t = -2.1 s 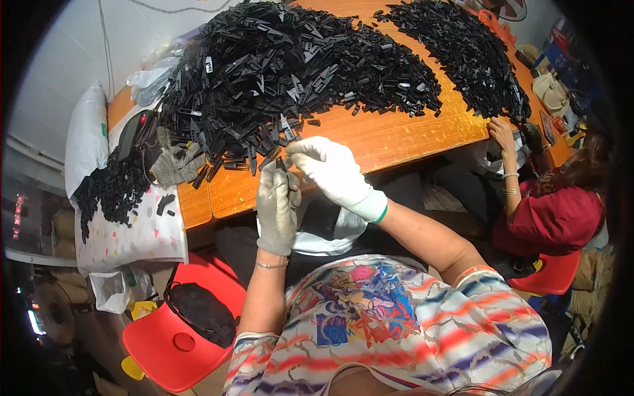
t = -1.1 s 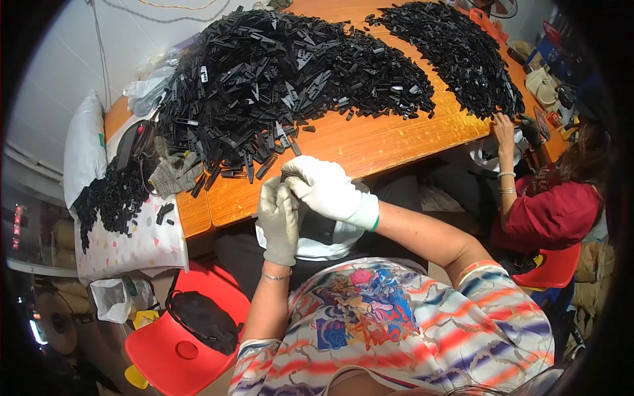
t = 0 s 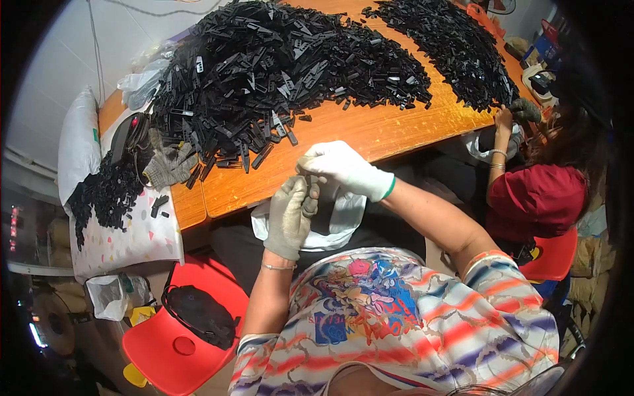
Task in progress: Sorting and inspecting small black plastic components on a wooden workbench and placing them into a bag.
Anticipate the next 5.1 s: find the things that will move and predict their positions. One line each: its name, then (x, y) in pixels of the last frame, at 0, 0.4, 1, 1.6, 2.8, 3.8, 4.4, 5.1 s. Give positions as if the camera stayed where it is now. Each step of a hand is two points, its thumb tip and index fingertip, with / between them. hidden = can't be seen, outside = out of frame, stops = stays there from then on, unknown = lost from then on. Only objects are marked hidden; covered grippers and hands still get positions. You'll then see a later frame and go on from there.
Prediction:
long black plastic clip piece: (263, 156) (263, 156) (269, 151) (273, 159) (267, 161) hidden (293, 156) hidden
left hand: (300, 176)/(307, 180) (291, 215)/(290, 198) (263, 158)/(257, 159) (270, 167)/(264, 159) (270, 168)/(272, 160) (286, 166)/(288, 170) (288, 163)/(298, 169) (291, 202)/(294, 203)
right hand: (303, 166)/(302, 174) (304, 164)/(308, 166) (307, 117)/(309, 117) (313, 134)/(316, 130) (278, 157)/(274, 143) (297, 173)/(299, 167) (304, 148)/(305, 145) (301, 184)/(307, 187)

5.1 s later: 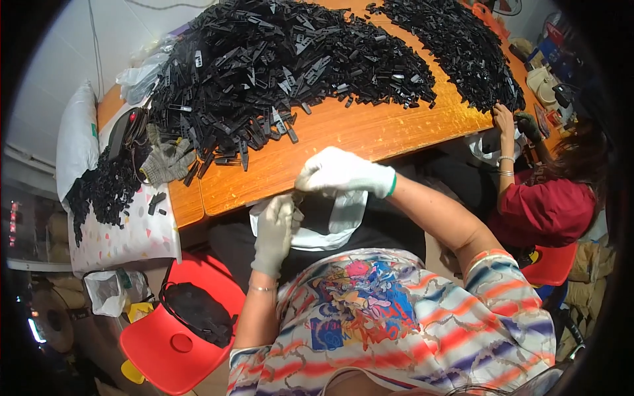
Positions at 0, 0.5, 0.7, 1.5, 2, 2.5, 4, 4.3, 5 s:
long black plastic clip piece: (292, 134) (292, 140) (292, 142) (292, 151) (282, 152) (281, 152) hidden (297, 153) (287, 159)
left hand: (291, 201)/(294, 201) (295, 133)/(291, 123) (297, 138)/(291, 134) (289, 157)/(282, 154) (293, 156)/(282, 149) (284, 159)/(289, 155) (288, 147)/(295, 150) (290, 150)/(298, 155) (273, 159)/(288, 163)
right hand: (302, 183)/(307, 185) (291, 117)/(295, 117) (291, 119)/(300, 120) (303, 135)/(307, 134) (309, 130)/(308, 127) (305, 151)/(310, 158) (296, 153)/(302, 148) (309, 149)/(308, 144) (306, 144)/(302, 140)

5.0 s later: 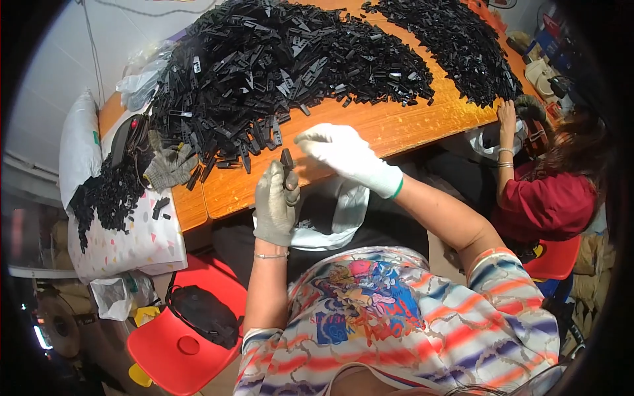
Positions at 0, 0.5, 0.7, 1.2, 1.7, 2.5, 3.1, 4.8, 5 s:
long black plastic clip piece: hidden hidden hidden hidden (270, 130) (290, 150) (298, 148) stops
left hand: (273, 161)/(289, 165) (297, 190)/(302, 188) (295, 200)/(291, 181) (271, 129)/(261, 128) (268, 130)/(258, 133) (304, 152)/(302, 152) (313, 151)/(306, 144) (299, 152)/(304, 149) (298, 156)/(304, 147)
right hand: (306, 146)/(302, 141) (309, 175)/(310, 177) (311, 119)/(312, 118) (304, 108)/(305, 106) (332, 141)/(336, 140) (322, 132)/(314, 128) (325, 153)/(322, 158) (311, 139)/(308, 129) (309, 141)/(306, 130)

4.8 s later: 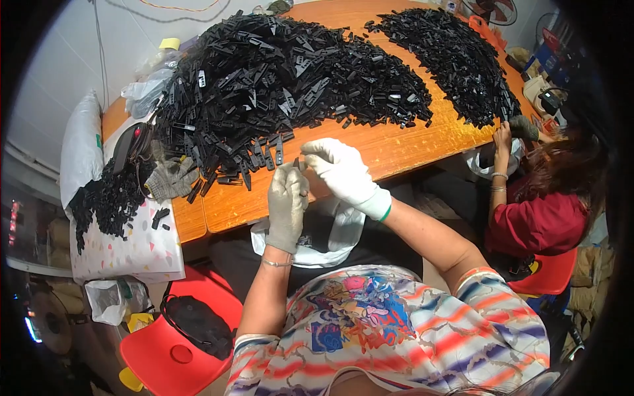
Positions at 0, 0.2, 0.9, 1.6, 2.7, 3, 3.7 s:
long black plastic clip piece: (279, 152) (279, 152) (279, 152) (279, 152) (293, 149) (296, 149) (295, 160)
left hand: (297, 172)/(301, 169) (296, 175)/(302, 167) (293, 166)/(303, 177) (304, 183)/(311, 193) (289, 152)/(278, 151) (292, 159)/(283, 157) (290, 171)/(298, 165)
right hand: (309, 160)/(306, 150) (306, 161)/(304, 150) (303, 174)/(305, 167) (307, 176)/(307, 182) (334, 128)/(339, 127) (333, 149)/(337, 151) (302, 152)/(304, 146)

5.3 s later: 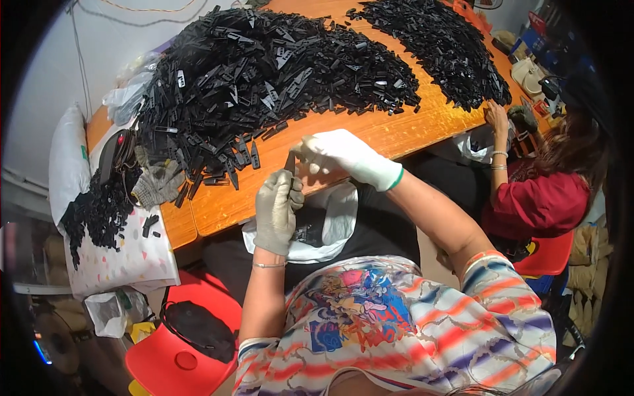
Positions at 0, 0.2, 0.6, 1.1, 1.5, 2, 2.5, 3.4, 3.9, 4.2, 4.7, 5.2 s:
long black plastic clip piece: (255, 155) (255, 155) (255, 155) (256, 151) (256, 148) (272, 154) (270, 158) hidden hidden (283, 165) hidden hidden
left hand: (284, 172)/(290, 174) (291, 178)/(300, 184) (287, 212)/(285, 201) (261, 154)/(250, 155) (262, 155)/(252, 158) (273, 163)/(260, 152) (267, 165)/(275, 162) (276, 170)/(283, 168) (279, 156)/(290, 161) (275, 169)/(285, 174) (289, 206)/(289, 205) (277, 133)/(271, 127)
right hand: (310, 148)/(299, 154) (295, 164)/(295, 172) (327, 125)/(327, 125) (325, 120)/(328, 115) (340, 136)/(337, 134) (300, 152)/(296, 152) (282, 149)/(279, 140) (286, 168)/(289, 163) (293, 157)/(295, 154) (299, 148)/(298, 155) (296, 183)/(302, 185) (296, 120)/(299, 118)

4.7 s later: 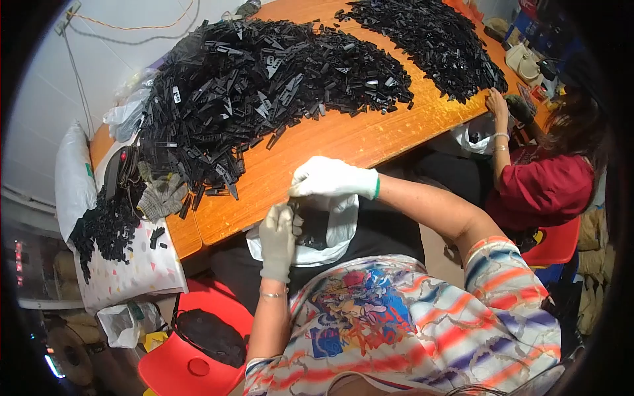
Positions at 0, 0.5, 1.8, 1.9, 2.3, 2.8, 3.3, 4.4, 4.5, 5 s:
long black plastic clip piece: (275, 138) (279, 133) (266, 159) (265, 160) (263, 160) (267, 159) hidden hidden hidden hidden
left hand: (290, 211)/(291, 210) (275, 140)/(269, 135) (262, 165)/(271, 159) (262, 166)/(272, 160) (263, 166)/(271, 161) (265, 167)/(274, 161) (276, 173)/(282, 173) (295, 213)/(302, 214) (291, 228)/(291, 215) (239, 190)/(228, 180)
right hand: (295, 188)/(301, 190) (293, 126)/(296, 123) (280, 150)/(272, 148) (276, 149)/(269, 143) (275, 157)/(270, 149) (276, 154)/(272, 146) (286, 175)/(290, 168) (297, 188)/(300, 187) (303, 149)/(307, 147) (312, 117)/(317, 113)

